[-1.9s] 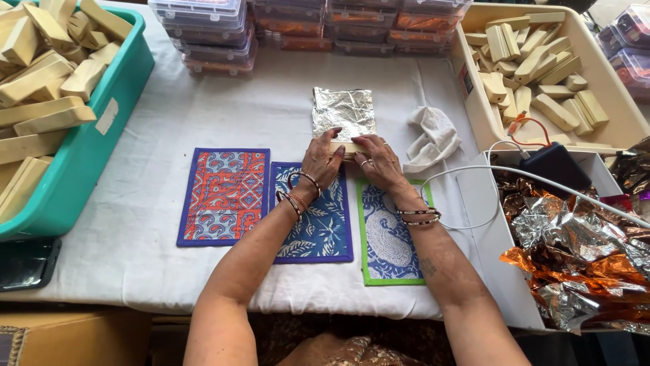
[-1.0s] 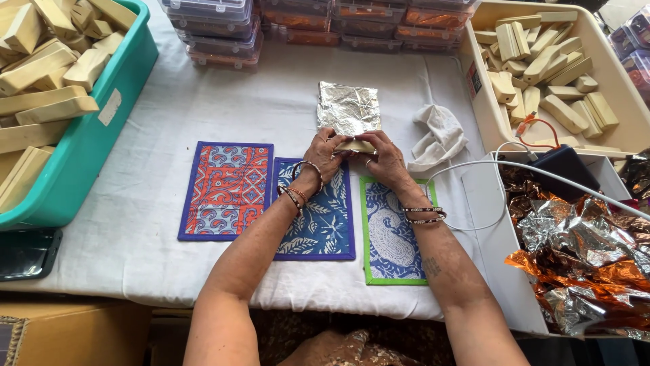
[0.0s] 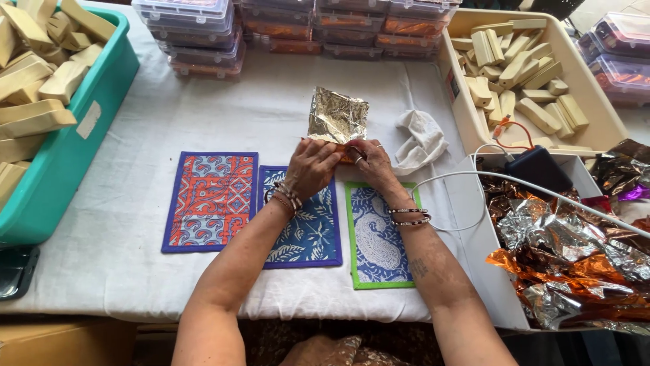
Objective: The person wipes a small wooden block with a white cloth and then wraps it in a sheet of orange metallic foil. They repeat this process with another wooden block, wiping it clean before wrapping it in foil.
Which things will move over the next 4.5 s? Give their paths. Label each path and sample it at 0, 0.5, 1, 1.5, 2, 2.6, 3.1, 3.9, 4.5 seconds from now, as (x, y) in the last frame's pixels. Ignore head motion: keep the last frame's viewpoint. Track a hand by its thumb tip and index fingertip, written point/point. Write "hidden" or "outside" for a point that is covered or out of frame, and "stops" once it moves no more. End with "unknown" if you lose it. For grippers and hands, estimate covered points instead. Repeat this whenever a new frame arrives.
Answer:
orange and silver foil sheet: (337, 122) (339, 125) (340, 128) (340, 127) (340, 133) (339, 143) (338, 148) (334, 154) (334, 153)
left hand: (333, 157)/(339, 150) (336, 165)/(337, 141) (330, 161)/(336, 139) (330, 161)/(333, 138) (330, 156)/(331, 141) (333, 157)/(327, 147) (334, 154)/(325, 150) (329, 168)/(330, 144) (331, 164)/(324, 145)
right hand: (351, 152)/(349, 144) (357, 142)/(354, 140) (369, 140)/(372, 127) (341, 164)/(345, 138) (347, 159)/(344, 142) (351, 149)/(348, 146) (352, 148)/(354, 148) (350, 154)/(348, 147) (349, 157)/(347, 146)

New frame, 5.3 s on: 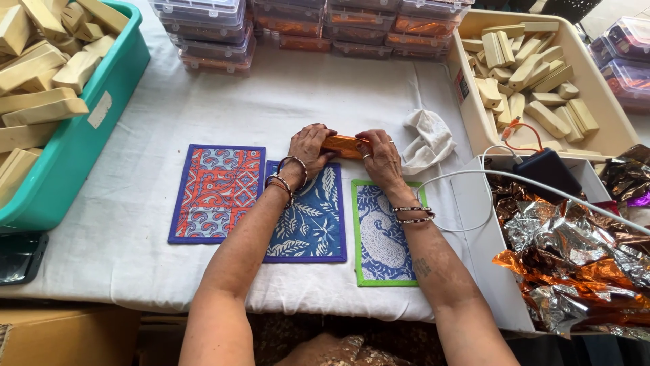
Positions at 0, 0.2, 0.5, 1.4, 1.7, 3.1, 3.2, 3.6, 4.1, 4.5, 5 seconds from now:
orange and silver foil sheet: (344, 146) (345, 145) (345, 146) (345, 150) (344, 147) (347, 141) (346, 141) (351, 116) (442, 88) (450, 107) (462, 114)
left hand: (333, 155)/(332, 131) (335, 154)/(332, 131) (333, 150)/(332, 132) (334, 146)/(330, 136) (332, 143)/(338, 127) (327, 146)/(334, 127) (328, 145)/(334, 127) (326, 145)/(321, 112) (326, 147)/(326, 119) (326, 147)/(327, 123) (327, 146)/(326, 125)
right hand: (359, 144)/(359, 136) (359, 146)/(355, 136) (353, 160)/(354, 135) (358, 145)/(359, 141) (357, 142)/(361, 143) (358, 156)/(357, 131) (359, 155)/(356, 132) (362, 135)/(368, 115) (438, 100)/(456, 93) (447, 121)/(463, 113) (429, 120)/(449, 115)

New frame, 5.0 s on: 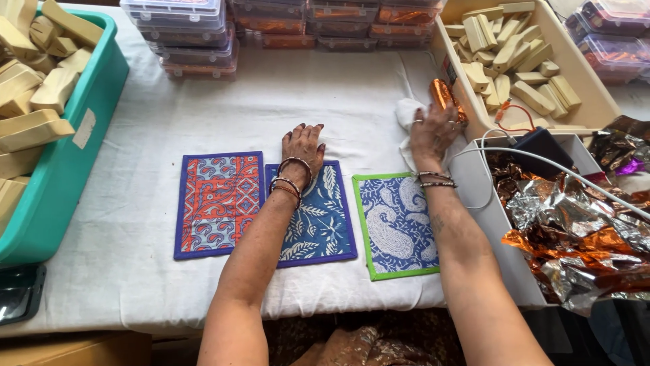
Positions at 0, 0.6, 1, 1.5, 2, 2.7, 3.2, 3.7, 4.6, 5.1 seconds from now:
white cloth: (409, 124) (408, 132) (405, 146) stops
split pale wooden block: (475, 76) (475, 76) (475, 76) (475, 76) (475, 76) (477, 69) (480, 74) (479, 73) (510, 83) (455, 302)
left hand: (323, 145)/(320, 124) (326, 145)/(322, 130) (329, 146)/(324, 134) (329, 149)/(326, 137) (330, 150)/(326, 137) (332, 149)/(328, 136) (331, 148)/(327, 136) (332, 148)/(327, 136) (335, 149)/(332, 137) (336, 148)/(330, 132)
right hand: (420, 111)/(439, 104) (398, 138)/(410, 123) (356, 180)/(360, 152) (484, 315)/(469, 291) (503, 68)/(505, 66) (472, 71)/(482, 80) (478, 82)/(483, 91) (476, 84)/(494, 80) (527, 104)/(535, 75) (484, 305)/(462, 274)

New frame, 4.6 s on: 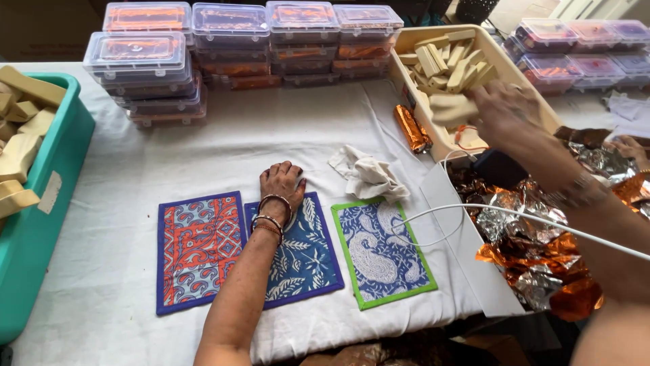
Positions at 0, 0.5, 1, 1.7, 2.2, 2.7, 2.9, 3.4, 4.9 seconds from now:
white cloth: (368, 174) (368, 174) (368, 174) (366, 170) (330, 173) (354, 161) (307, 181) (352, 162) (344, 155)
split pale wooden block: (454, 108) (432, 323) (304, 185) (302, 173) (312, 177) (322, 181) (332, 174) (327, 180) (330, 180)
left hand: (303, 181)/(299, 169) (304, 179)/(296, 165) (292, 167)/(295, 163) (306, 186)/(282, 164) (307, 197)/(301, 170) (321, 197)/(302, 173) (305, 200)/(302, 176) (329, 199)/(310, 175) (328, 198)/(310, 179)
right hand: (472, 125)/(475, 99) (458, 324)/(435, 295) (315, 196)/(308, 175) (351, 173)/(359, 161) (311, 184)/(307, 166) (358, 154)/(361, 153) (315, 183)/(315, 165) (359, 154)/(362, 151) (353, 156)/(353, 156)

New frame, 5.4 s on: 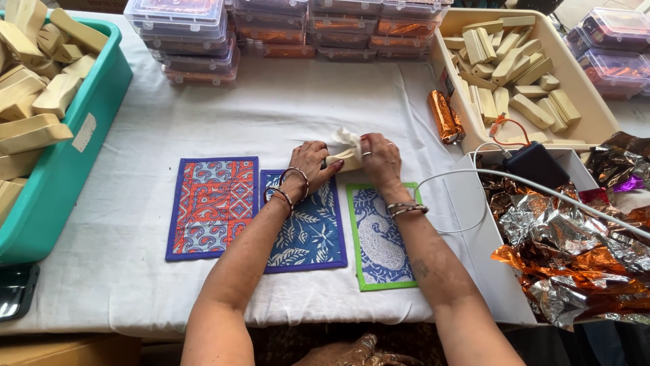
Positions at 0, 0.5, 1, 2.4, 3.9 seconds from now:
white cloth: (347, 140) (358, 137) (357, 138) (356, 141) (314, 155)
split pale wooden block: (343, 161) (347, 162) (351, 156) (345, 162) (363, 158)
left hand: (341, 164)/(327, 160) (349, 179)/(341, 151) (339, 158)/(340, 139) (343, 172)/(344, 153) (339, 176)/(331, 162)
right hand: (362, 140)/(362, 143) (371, 136)/(371, 139) (372, 136)/(373, 139) (371, 136)/(371, 134) (333, 157)/(331, 142)

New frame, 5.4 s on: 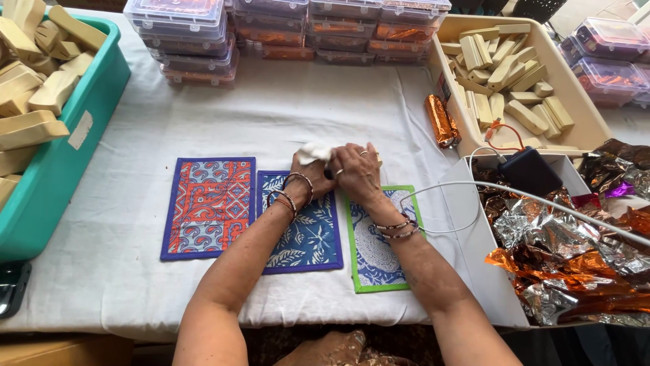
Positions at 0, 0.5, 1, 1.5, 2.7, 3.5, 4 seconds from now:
white cloth: (317, 154) (382, 117) (354, 134) (349, 128) (337, 139) (353, 125) (364, 131)
left hand: (342, 178)/(331, 167) (347, 171)/(326, 168) (340, 162)/(331, 147) (335, 168)/(329, 149) (329, 165)/(330, 141) (340, 163)/(339, 148) (353, 173)/(337, 151)
right hand: (337, 155)/(339, 146) (379, 140)/(375, 137) (368, 139)/(369, 141) (363, 141)/(365, 133) (349, 146)/(351, 131) (359, 141)/(361, 131) (371, 136)/(373, 137)

